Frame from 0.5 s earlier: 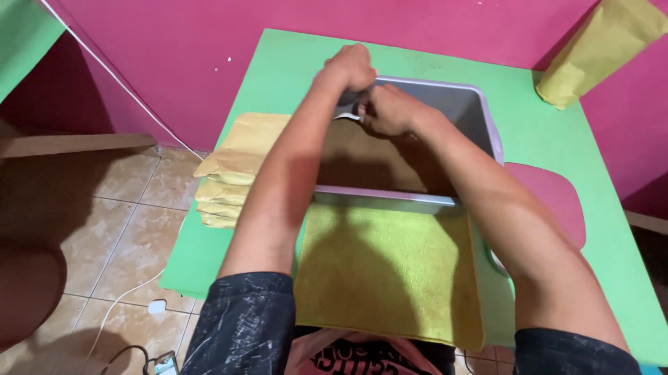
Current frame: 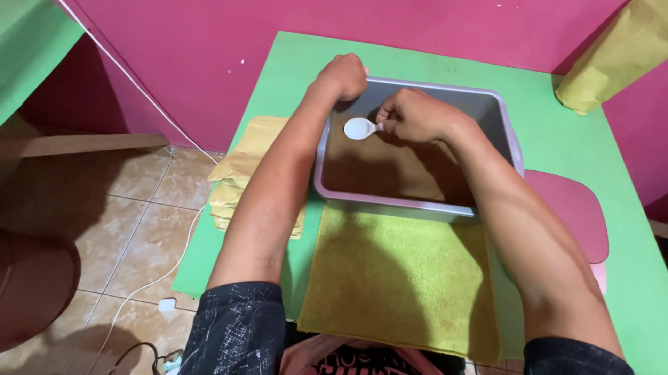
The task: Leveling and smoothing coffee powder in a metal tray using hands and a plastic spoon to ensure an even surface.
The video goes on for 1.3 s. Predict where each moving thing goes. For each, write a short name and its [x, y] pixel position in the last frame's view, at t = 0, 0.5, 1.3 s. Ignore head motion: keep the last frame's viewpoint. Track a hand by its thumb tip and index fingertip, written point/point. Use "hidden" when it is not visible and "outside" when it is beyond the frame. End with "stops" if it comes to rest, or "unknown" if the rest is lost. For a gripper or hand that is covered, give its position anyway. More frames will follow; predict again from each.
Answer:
white plastic spoon: [366, 128] [371, 112] [353, 90]
left hand: [364, 70]/[355, 77] [361, 71]/[353, 73] [342, 75]/[333, 80]
right hand: [385, 123]/[382, 131] [395, 117]/[386, 121] [354, 73]/[356, 82]

